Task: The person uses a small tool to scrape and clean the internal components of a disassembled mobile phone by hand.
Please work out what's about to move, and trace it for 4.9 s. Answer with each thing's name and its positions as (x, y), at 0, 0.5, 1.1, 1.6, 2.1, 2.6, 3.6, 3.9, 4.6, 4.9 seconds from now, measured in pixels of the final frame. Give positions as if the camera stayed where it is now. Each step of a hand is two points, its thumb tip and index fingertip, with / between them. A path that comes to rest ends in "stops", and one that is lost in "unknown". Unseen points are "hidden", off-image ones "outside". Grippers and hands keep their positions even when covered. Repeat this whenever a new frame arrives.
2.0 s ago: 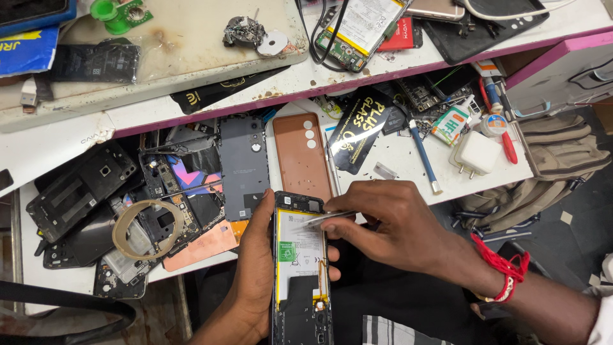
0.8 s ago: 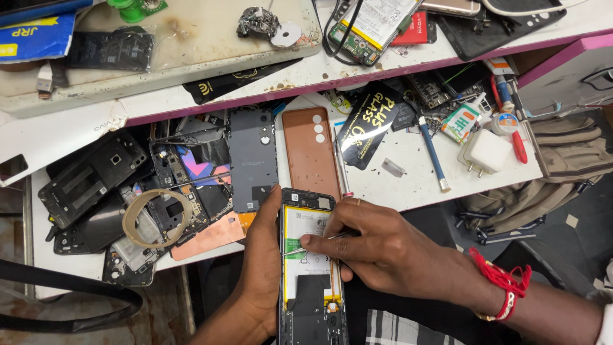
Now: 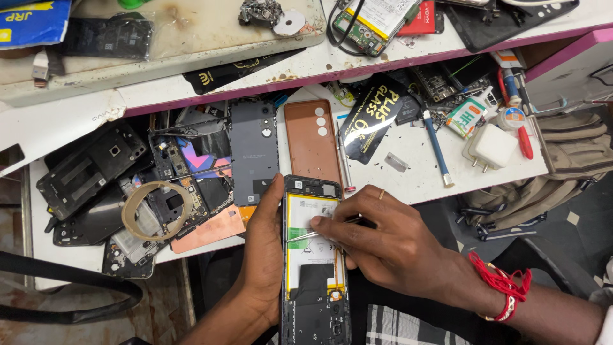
opened smartphone with exposed battery: (315, 259) (313, 259) (312, 261) (311, 264) (314, 265) (314, 262) (314, 265) (313, 264) (320, 272) (319, 268)
metal tweezers: (326, 229) (325, 229) (322, 230) (317, 244) (318, 246) (318, 244) (316, 246) (318, 241) (325, 253) (324, 253)
left hand: (275, 177)/(337, 196) (273, 176)/(337, 196) (272, 179)/(338, 198) (269, 179)/(325, 192) (270, 180)/(330, 198) (270, 179)/(322, 190) (272, 186)/(329, 200) (271, 186)/(323, 199) (285, 189)/(333, 206) (281, 188)/(330, 205)
right hand: (339, 242)/(312, 221) (342, 240)/(314, 219) (350, 242)/(307, 224) (343, 261)/(305, 237) (345, 259)/(308, 238) (345, 252)/(309, 232) (345, 257)/(308, 237) (333, 252)/(314, 235) (326, 260)/(325, 241) (330, 264)/(325, 246)

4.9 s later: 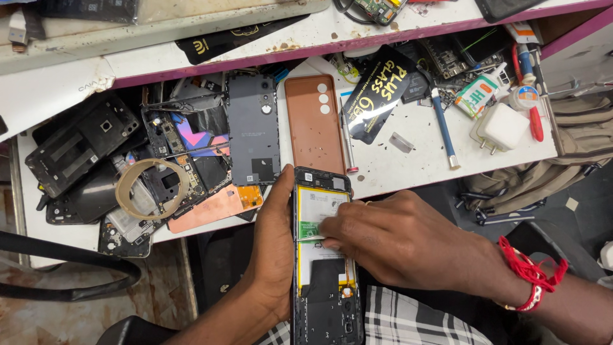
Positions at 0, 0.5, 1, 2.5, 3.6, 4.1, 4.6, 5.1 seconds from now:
metal tweezers: (330, 239) (332, 237) hidden hidden (389, 179) (335, 222) (329, 234) (335, 238)
left hand: (285, 171)/(336, 189) (281, 162)/(340, 178) (287, 167)/(349, 190) (297, 164)/(357, 186) (292, 158)/(357, 180) (288, 163)/(350, 187) (287, 169)/(340, 192) (295, 175)/(357, 211)
right hand: (337, 250)/(332, 232) (343, 244)/(345, 230) (362, 203)/(351, 208) (419, 100)/(427, 106) (392, 190)/(382, 175) (360, 245)/(327, 219) (353, 265)/(308, 238) (354, 275)/(311, 248)

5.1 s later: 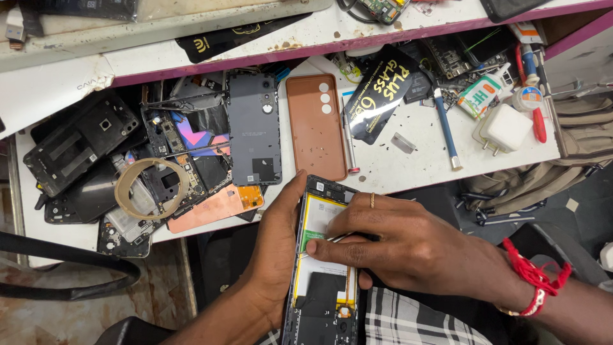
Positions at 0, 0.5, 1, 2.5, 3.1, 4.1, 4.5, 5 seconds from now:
metal tweezers: (336, 239) (333, 231) (332, 231) (332, 238) (334, 243) (332, 252) (335, 238) (334, 249)
left hand: (296, 174)/(359, 211) (288, 168)/(340, 185) (279, 168)/(340, 186) (280, 173)/(335, 187) (293, 172)/(348, 192) (303, 172)/(350, 202) (290, 166)/(351, 188) (299, 174)/(352, 202)
right hand: (356, 277)/(313, 249) (344, 253)/(310, 236) (347, 250)/(306, 233) (343, 260)/(304, 245) (350, 259)/(317, 235) (344, 276)/(311, 252) (351, 254)/(314, 238) (340, 272)/(313, 251)

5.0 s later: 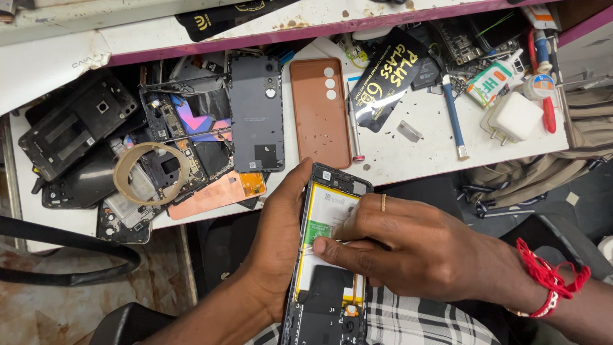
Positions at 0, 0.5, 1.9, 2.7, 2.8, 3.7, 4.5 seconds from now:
opened smartphone with exposed battery: (331, 259) (329, 257) (332, 253) (335, 248) (335, 245) (335, 239) (325, 216)
metal tweezers: (340, 243) (338, 242) hidden hidden hidden (335, 233) (342, 289)
left hand: (304, 166)/(358, 196) (299, 165)/(350, 185) (302, 153)/(376, 187) (305, 164)/(365, 189) (310, 165)/(371, 185) (308, 169)/(359, 190) (289, 149)/(352, 167)
right hand: (345, 267)/(319, 245) (350, 266)/(317, 244) (452, 77)/(456, 70) (444, 118)/(423, 88) (417, 155)/(419, 146) (364, 243)/(340, 225) (350, 304)/(340, 287)

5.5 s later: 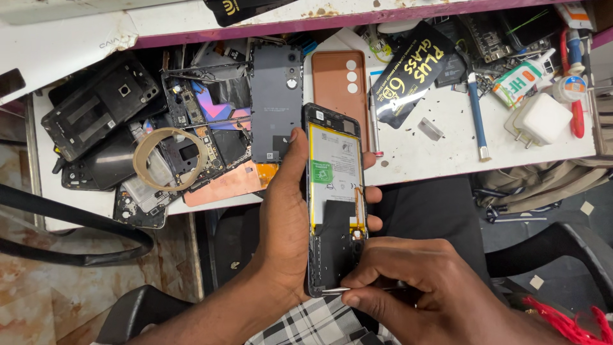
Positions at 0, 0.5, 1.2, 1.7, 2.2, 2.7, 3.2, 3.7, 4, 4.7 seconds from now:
opened smartphone with exposed battery: (336, 197) (325, 191) (318, 192) (331, 197) (345, 209) (347, 208) (355, 221) (348, 220) (347, 219) (336, 209)
metal tweezers: (359, 290) (363, 283) (365, 268) (354, 277) (346, 281) (347, 278) (343, 290) (337, 288) (339, 282) (340, 290)
left hand: (290, 133)/(358, 143) (274, 133)/(334, 134) (260, 134)/(330, 133) (281, 133)/(348, 142) (313, 139)/(369, 161) (310, 137)/(369, 159) (333, 148)/(389, 175) (321, 149)/(376, 177) (321, 148)/(368, 169) (298, 143)/(357, 161)
right hand: (349, 303)/(356, 291) (347, 291)/(362, 285) (353, 275)/(356, 269) (351, 289)/(345, 267) (344, 295)/(340, 274) (339, 290)/(340, 265) (349, 305)/(341, 284) (332, 298)/(336, 276) (339, 291)/(333, 276) (329, 305)/(335, 283)

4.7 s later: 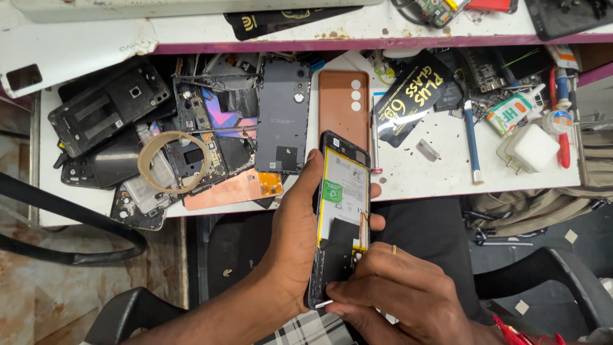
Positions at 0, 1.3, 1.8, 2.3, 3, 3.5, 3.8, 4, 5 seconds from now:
opened smartphone with exposed battery: (341, 218) (324, 203) (317, 193) (312, 189) (309, 189) (319, 199) stops
metal tweezers: (345, 297) (350, 285) (359, 285) (355, 283) (344, 230) (358, 277) (354, 276) (349, 281) (358, 223)
left hand: (309, 153)/(363, 174) (275, 143)/(338, 150) (265, 149)/(327, 149) (258, 140)/(319, 142) (254, 134)/(323, 140) (273, 142)/(334, 148) (274, 142)/(332, 149) (267, 139)/(335, 150) (265, 146)/(324, 150)
right hand: (333, 311)/(340, 290) (343, 302)/(339, 282) (337, 290)/(341, 276) (337, 279)/(334, 279) (355, 239)/(349, 244) (349, 293)/(334, 280) (343, 286)/(331, 274) (341, 294)/(328, 277) (371, 228)/(369, 224)

